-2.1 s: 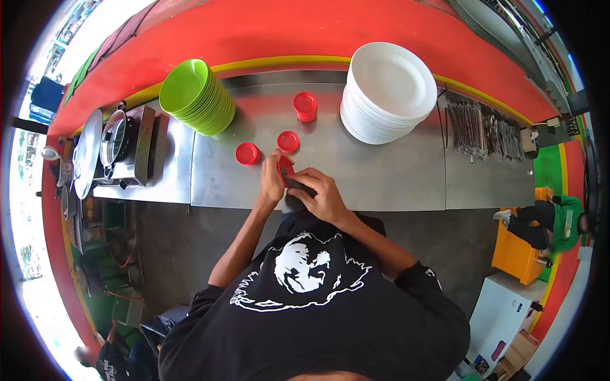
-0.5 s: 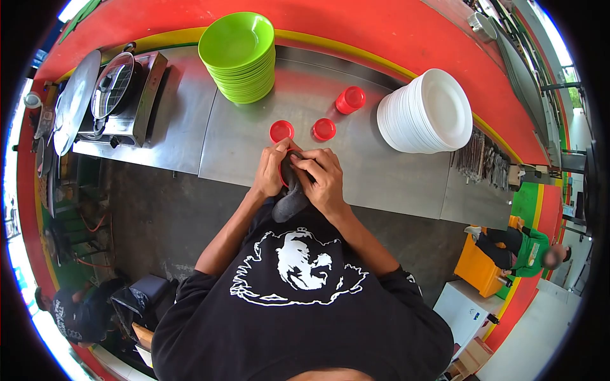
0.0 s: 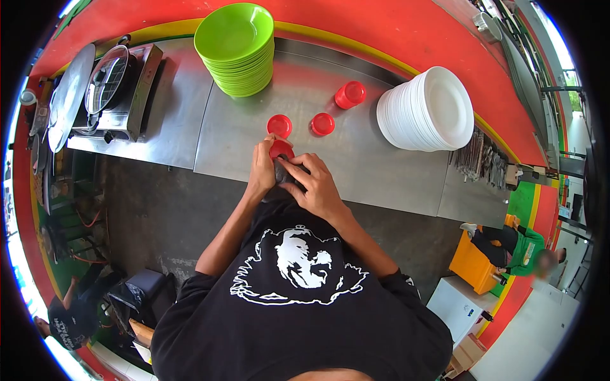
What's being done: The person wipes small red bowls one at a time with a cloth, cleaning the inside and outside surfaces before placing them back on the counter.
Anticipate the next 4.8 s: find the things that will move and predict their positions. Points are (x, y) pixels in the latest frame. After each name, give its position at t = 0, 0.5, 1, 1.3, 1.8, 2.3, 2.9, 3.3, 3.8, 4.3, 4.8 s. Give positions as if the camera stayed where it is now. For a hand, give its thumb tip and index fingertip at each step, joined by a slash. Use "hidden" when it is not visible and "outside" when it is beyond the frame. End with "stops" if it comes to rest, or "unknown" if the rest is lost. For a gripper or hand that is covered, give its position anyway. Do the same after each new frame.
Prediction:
small red bowl: (281, 150) (285, 162) (276, 159) (288, 163) (294, 160) (293, 152) (291, 147) (288, 157) (291, 149) (295, 141) (281, 134)
gray cloth: (285, 173) (288, 185) (279, 187) (285, 189) (294, 181) (297, 168) (296, 163) (300, 163) (289, 158) (307, 162) (290, 156)
left hand: (267, 139)/(287, 149) (272, 138)/(280, 156) (264, 137)/(272, 156) (286, 147)/(285, 169) (288, 146)/(299, 167) (283, 150)/(299, 157) (283, 145)/(295, 148) (289, 154)/(295, 159) (283, 143)/(295, 147) (286, 147)/(290, 143) (280, 146)/(272, 123)
right hand: (283, 185)/(280, 162) (290, 183)/(293, 169) (284, 178)/(285, 171) (295, 172)/(288, 174) (310, 164)/(296, 168) (313, 155)/(299, 157) (308, 151)/(301, 153) (308, 147)/(307, 147) (291, 154)/(292, 137) (322, 145)/(311, 145) (290, 140)/(292, 141)

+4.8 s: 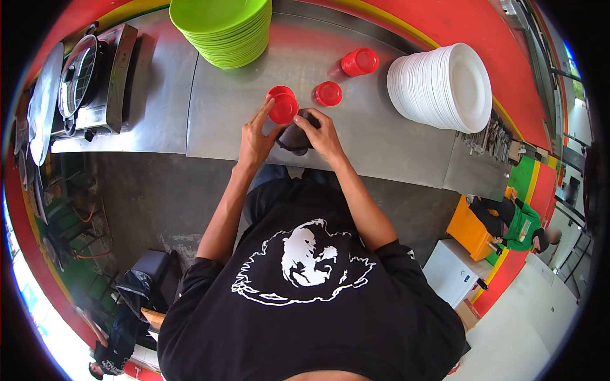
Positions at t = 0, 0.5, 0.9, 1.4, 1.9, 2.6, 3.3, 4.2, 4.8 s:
small red bowl: (328, 93) (328, 93) (328, 93) (328, 93) (330, 93) (340, 127) hidden hidden hidden
gray cloth: (296, 136) (292, 125) (295, 128) (331, 127) (330, 127) (334, 151) (328, 158) (321, 163) (336, 155)
left hand: (285, 125)/(274, 99) (281, 114)/(274, 91) (284, 114)/(278, 89) (326, 103)/(315, 83) (323, 109)/(317, 85) (343, 135)/(342, 115) (317, 131)/(323, 133) (316, 130)/(317, 134) (323, 128)/(324, 135)
right hand: (296, 118)/(297, 117) (289, 109)/(295, 108) (295, 114)/(301, 112) (331, 115)/(346, 98) (333, 116)/(347, 92) (341, 131)/(339, 126) (322, 143)/(334, 135) (326, 160)/(323, 143) (339, 148)/(335, 138)

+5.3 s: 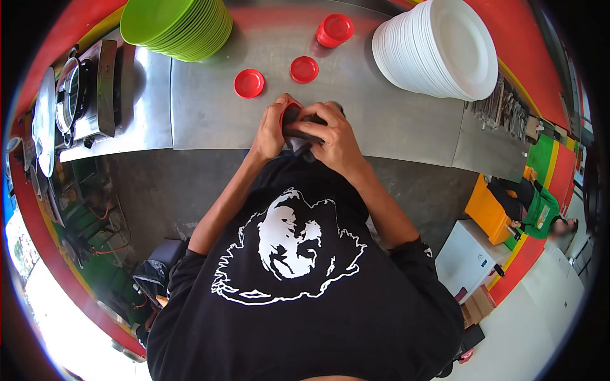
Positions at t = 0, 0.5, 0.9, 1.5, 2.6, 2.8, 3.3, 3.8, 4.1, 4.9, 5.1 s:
small red bowl: (289, 114) (280, 107) (280, 97) (283, 111) (278, 119) (275, 118) (294, 121) (300, 128) (300, 120) (290, 146) (298, 124)
gray cloth: (301, 130) (294, 139) (296, 132) (295, 130) (298, 139) (296, 140) (322, 130) (322, 136) (318, 137) (314, 145) (316, 138)
left hand: (280, 102)/(297, 112) (269, 94)/(288, 100) (269, 91)/(287, 95) (273, 98)/(288, 100) (256, 93)/(275, 120) (254, 95)/(275, 108) (265, 90)/(287, 110) (294, 93)/(293, 122) (285, 92)/(297, 115) (292, 105)/(287, 132) (286, 96)/(301, 124)
right hand: (311, 137)/(296, 125) (294, 130)/(288, 117) (298, 123)/(289, 109) (299, 128)/(292, 106) (284, 145)/(290, 129) (285, 146)/(290, 128) (319, 116)/(315, 99) (318, 116)/(308, 112) (316, 122)/(310, 116) (310, 124)/(302, 125) (318, 115)/(306, 116)

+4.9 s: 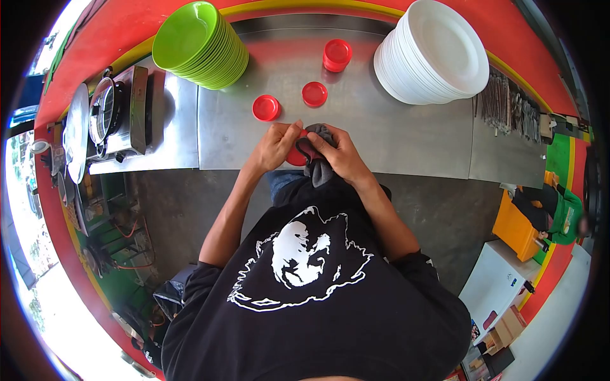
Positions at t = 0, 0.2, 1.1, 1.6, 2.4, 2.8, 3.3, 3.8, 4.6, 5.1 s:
small red bowl: (296, 153) (299, 132) (302, 152) (292, 145) (287, 151) (290, 163) (284, 145) (302, 145) (279, 128) (266, 111)
gray cloth: (317, 152) (318, 145) (323, 157) (315, 154) (301, 176) (302, 150) (300, 148) (316, 168) (299, 130) (283, 114)
left hand: (296, 118)/(295, 144) (288, 109)/(305, 134) (298, 123)/(306, 147) (275, 129)/(298, 144) (272, 136)/(281, 159) (274, 135)/(286, 155) (269, 127)/(286, 150) (290, 136)/(289, 146) (286, 145)/(265, 111) (271, 125)/(255, 99)
right hand: (312, 132)/(306, 135) (317, 123)/(309, 126) (314, 143)/(312, 136) (301, 158)/(311, 135) (294, 185)/(287, 170) (290, 150)/(295, 134) (283, 151)/(292, 131) (312, 132)/(306, 139) (291, 121)/(294, 112) (275, 104)/(282, 96)

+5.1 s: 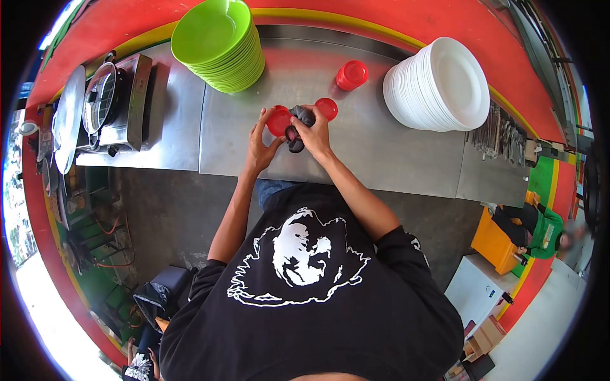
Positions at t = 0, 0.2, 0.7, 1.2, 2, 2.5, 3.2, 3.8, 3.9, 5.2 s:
small red bowl: (326, 109) (326, 109) (326, 109) (326, 109) (327, 109) (336, 122) (312, 141) (308, 137) (306, 140) (312, 169)
gray cloth: (298, 128) (295, 126) (295, 126) (329, 136) (331, 139) (339, 150) (335, 168) (312, 161) (314, 165) (336, 161)
left hand: (285, 138)/(273, 109) (281, 135)/(269, 105) (280, 133)/(266, 103) (313, 124)/(303, 104) (323, 112)/(314, 105) (329, 132)/(326, 116) (301, 125)/(317, 129) (297, 129)/(309, 137) (296, 132)/(307, 138) (308, 147)/(315, 153)
right hand: (292, 117)/(299, 110) (289, 115)/(296, 107) (288, 113)/(297, 108) (333, 119)/(341, 112) (327, 127)/(342, 106) (337, 131)/(344, 122) (337, 141)/(341, 134) (316, 167)/(311, 146) (314, 166)/(309, 150) (327, 176)/(324, 162)

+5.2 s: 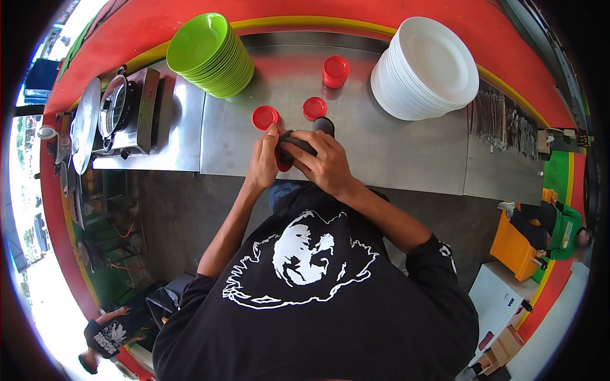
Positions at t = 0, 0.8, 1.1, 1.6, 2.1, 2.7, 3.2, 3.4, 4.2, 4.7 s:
small red bowl: (283, 155) (291, 146) (290, 155) (298, 134) (289, 138) (290, 137) (304, 132) (301, 147) (277, 146) (275, 129)
gray cloth: (301, 144) (306, 168) (303, 175) (309, 162) (298, 157) (299, 158) (314, 151) (311, 168) (286, 159) (285, 151)
left hand: (273, 132)/(284, 140) (278, 124)/(298, 138) (279, 130)/(281, 154) (279, 115)/(297, 134) (290, 117)/(295, 130) (287, 121)/(294, 140) (290, 124)/(307, 135) (298, 131)/(309, 153) (277, 132)/(282, 152) (261, 120)/(281, 130)
right hand: (295, 160)/(287, 144) (304, 178)/(302, 151) (300, 179)/(301, 162) (310, 148)/(307, 147) (308, 135)/(297, 135) (305, 137)/(294, 136) (321, 131)/(309, 131) (315, 147)/(305, 149) (285, 133)/(282, 147) (284, 135)/(286, 139)

